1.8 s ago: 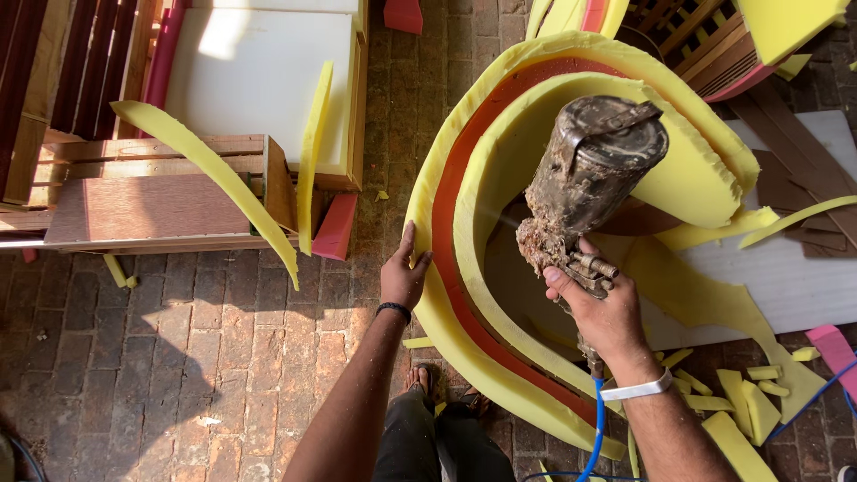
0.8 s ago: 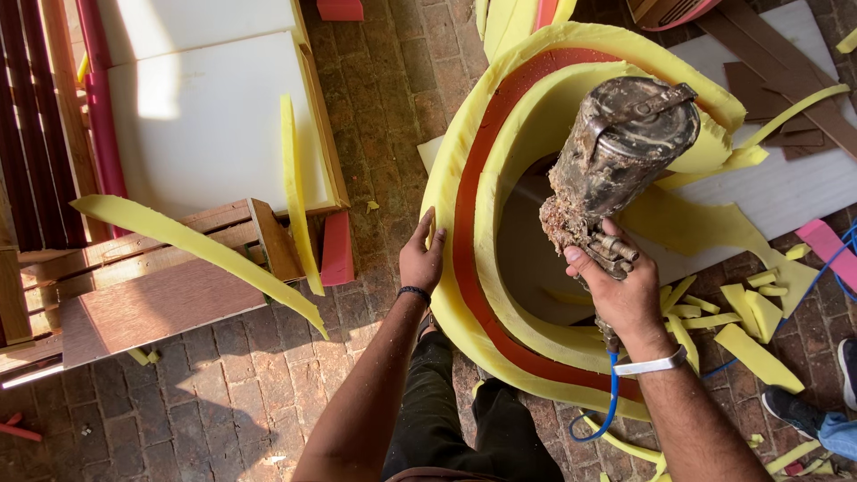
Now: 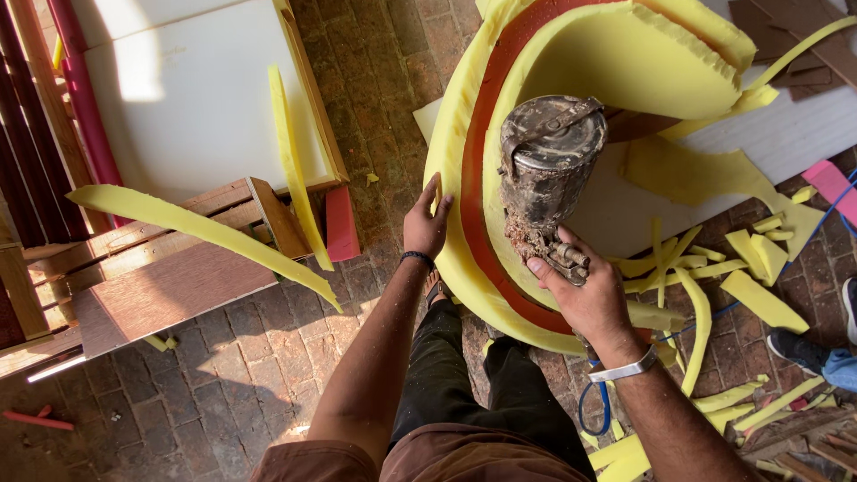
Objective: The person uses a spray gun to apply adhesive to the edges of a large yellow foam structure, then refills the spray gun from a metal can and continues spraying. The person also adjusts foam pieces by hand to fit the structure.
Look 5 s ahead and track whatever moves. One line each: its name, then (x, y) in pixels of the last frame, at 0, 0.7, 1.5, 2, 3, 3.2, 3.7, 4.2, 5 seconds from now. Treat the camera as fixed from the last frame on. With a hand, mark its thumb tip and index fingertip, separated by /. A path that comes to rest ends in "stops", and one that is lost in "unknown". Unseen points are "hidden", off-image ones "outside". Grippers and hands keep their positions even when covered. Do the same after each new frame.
glue-crusted spray gun: (546, 194) (652, 317) (784, 374) (793, 349) (774, 353) (763, 351) (771, 356) (771, 356) (791, 335)
round spray gun cup lid: (554, 130) (689, 269) (824, 332) (821, 308) (797, 324) (782, 320) (794, 328) (793, 330) (822, 310)
left hand: (453, 194)/(435, 170) (488, 263)/(455, 237) (564, 373)/(553, 356) (634, 368)/(617, 356) (655, 393)/(644, 386) (656, 394)/(645, 386) (666, 388)/(656, 379) (664, 399)/(653, 390) (668, 404)/(656, 395)
right hand: (536, 265)/(556, 231) (620, 381)/(622, 359) (750, 432)/(748, 417) (781, 403)/(781, 378) (763, 395)/(758, 387) (750, 388)/(746, 379) (759, 395)/(752, 384) (757, 397)/(753, 390) (772, 376)/(766, 366)

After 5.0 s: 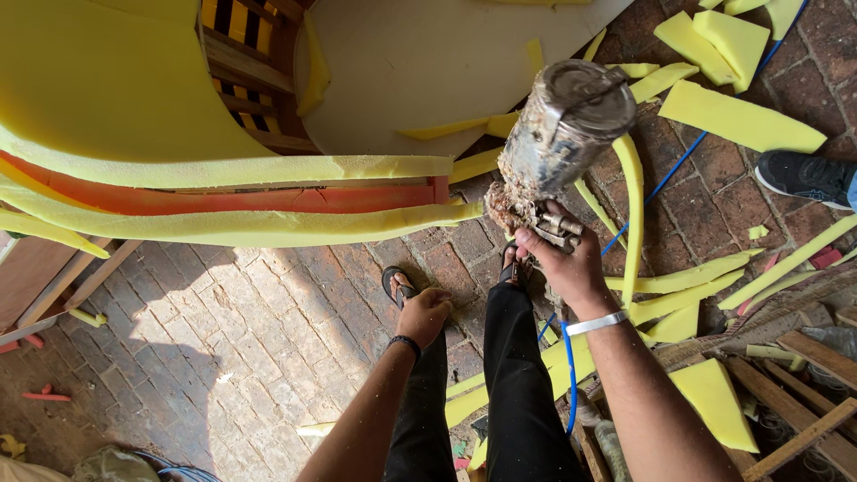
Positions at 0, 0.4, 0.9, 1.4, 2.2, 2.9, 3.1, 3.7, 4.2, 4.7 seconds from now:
glue-crusted spray gun: (549, 158) (530, 163) (488, 183) (480, 193) (317, 199) (60, 359) (15, 367) outside outside outside
round spray gun cup lid: (587, 96) (557, 97) (504, 118) (497, 126) (278, 120) outside outside outside outside outside
left hand: (450, 301)/(449, 292) (448, 303)/(447, 295) (417, 313)/(419, 303) (406, 317)/(410, 307) (300, 326)/(306, 305) unknown
right hand: (521, 233)/(522, 219) (512, 240)/(511, 233) (475, 267)/(476, 249) (468, 272)/(475, 254) (345, 287)/(345, 236) (150, 461)/(132, 357) (106, 451)/(88, 352) outside outside/(5, 451) outside/(67, 425)

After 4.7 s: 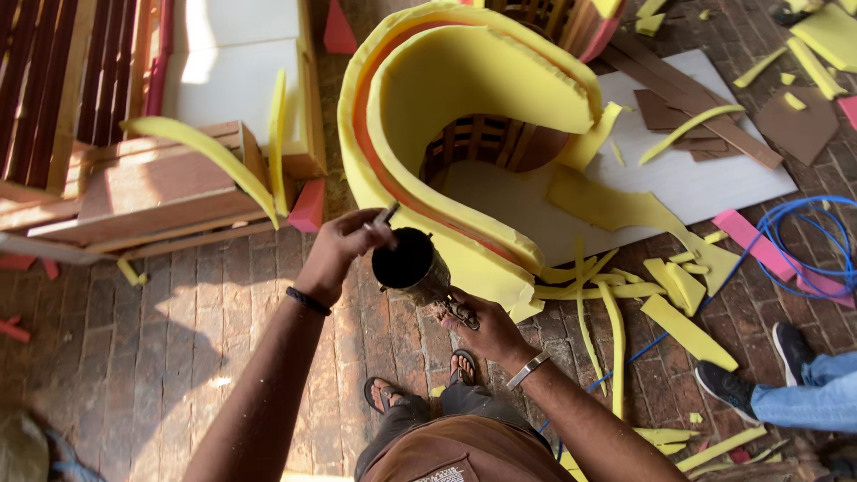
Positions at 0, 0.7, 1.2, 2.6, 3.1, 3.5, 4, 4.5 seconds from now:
glue-crusted spray gun: (420, 278) (248, 343) (85, 418) outside (21, 250) (57, 259) (38, 289) (62, 314)
round spray gun cup lid: (379, 222) outside outside hidden hidden hidden hidden hidden
large metal can with handle: hidden hidden hidden outside outside outside (4, 235) outside
left hand: (379, 226)/(382, 213) outside outside outside outside (30, 230)/(41, 223) (28, 250)/(37, 249) outside
right hand: (444, 323)/(447, 291) (275, 372)/(262, 350) (139, 443)/(118, 426) outside (4, 276)/(26, 266) (29, 281)/(48, 275) (6, 303)/(30, 297) (29, 324)/(47, 322)

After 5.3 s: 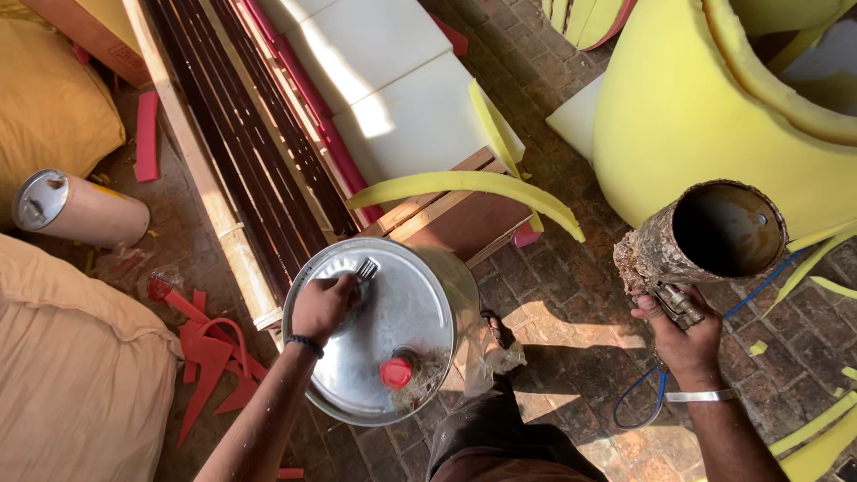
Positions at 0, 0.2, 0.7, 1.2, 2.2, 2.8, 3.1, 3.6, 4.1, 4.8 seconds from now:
glue-crusted spray gun: (690, 248) (712, 211) (655, 184) (581, 166) (418, 88) (414, 88) (424, 90) (430, 96) (617, 164) (633, 234)
large metal can with handle: (382, 328) (416, 263) (398, 187) (387, 165) (387, 165) (387, 165) (387, 165) (394, 170) (407, 193) (413, 195)
red screw cap: (396, 372) (450, 289) (426, 185) (424, 155) hidden (231, 258) (236, 278) (245, 286) stops
left hand: (349, 273)/(354, 300) (389, 217)/(395, 241) (377, 145)/(372, 164) (427, 170)/(414, 160) (430, 169)/(420, 167) (231, 257)/(223, 258) (251, 278)/(230, 279) (376, 147)/(357, 148) (400, 169)/(394, 185) (404, 175)/(396, 192)
right hand: (643, 299)/(649, 290) (668, 267)/(672, 260) (639, 234)/(637, 228) (581, 218)/(579, 210) (427, 134)/(429, 115) (427, 137)/(426, 120) (433, 138)/(434, 131) (437, 145)/(439, 128) (595, 208)/(599, 208) (620, 278)/(621, 270)

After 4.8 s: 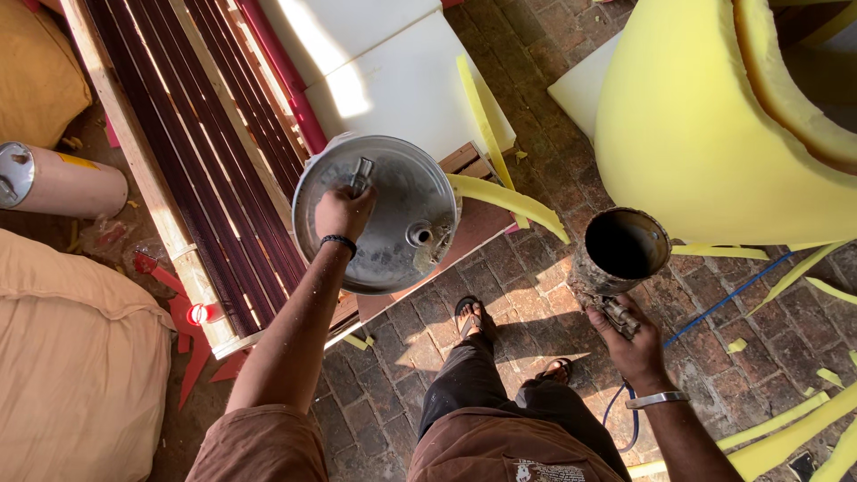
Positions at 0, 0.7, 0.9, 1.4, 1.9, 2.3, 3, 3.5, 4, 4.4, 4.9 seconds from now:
glue-crusted spray gun: (616, 265) (508, 285) (515, 291) (519, 298) (520, 301) (519, 305) (522, 307) (522, 308) (520, 310) (518, 310) (519, 317)
large metal can with handle: (376, 213) (420, 217) (428, 227) (436, 244) (434, 253) (436, 261) (436, 265) (433, 265) (429, 265) (432, 265) (425, 258)
left hand: (368, 186)/(360, 204) (437, 215)/(423, 228) (456, 235)/(443, 242) (497, 272)/(486, 280) (504, 290)/(492, 293) (508, 294)/(498, 297) (506, 299)/(497, 303) (505, 301)/(497, 304) (505, 304)/(497, 309) (506, 305)/(498, 308) (479, 299)/(470, 308)
right hand: (596, 314)/(599, 302) (531, 322)/(534, 295) (536, 326)/(540, 300) (536, 331)/(539, 307) (537, 331)/(538, 306) (538, 336)/(539, 310) (540, 338)/(543, 313) (538, 339)/(543, 316) (537, 342)/(542, 318) stops

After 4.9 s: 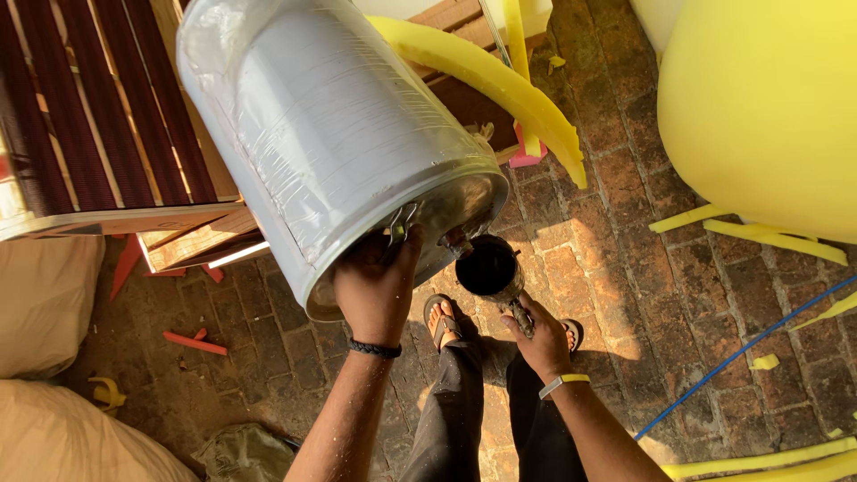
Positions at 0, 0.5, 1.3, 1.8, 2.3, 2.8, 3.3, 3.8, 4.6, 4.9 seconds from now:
glue-crusted spray gun: (493, 276) (464, 246) (427, 55) (382, 39) (413, 178) (452, 165) (463, 164) (497, 266) (529, 253) (495, 252)
large metal can with handle: (335, 147) (231, 85) outside outside outside (44, 229) (148, 359) (164, 368) (215, 363) (160, 376)
reddish-brown plywood board: hidden hidden (333, 161) (288, 217) (465, 217) stops
left hand: (415, 234)/(403, 247) (304, 144)/(312, 164) outside outside outside (113, 211)/(108, 226) (161, 331)/(164, 344) (173, 353)/(176, 359) (219, 364)/(235, 365) (107, 247)/(90, 236)
right hand: (500, 315)/(518, 287) (470, 295)/(495, 259) (424, 131)/(445, 89) (374, 141)/(388, 111) (403, 254)/(414, 227) (441, 232)/(453, 209) (431, 240)/(445, 225) (458, 321)/(471, 312) (505, 301)/(519, 301) (461, 312)/(473, 305)

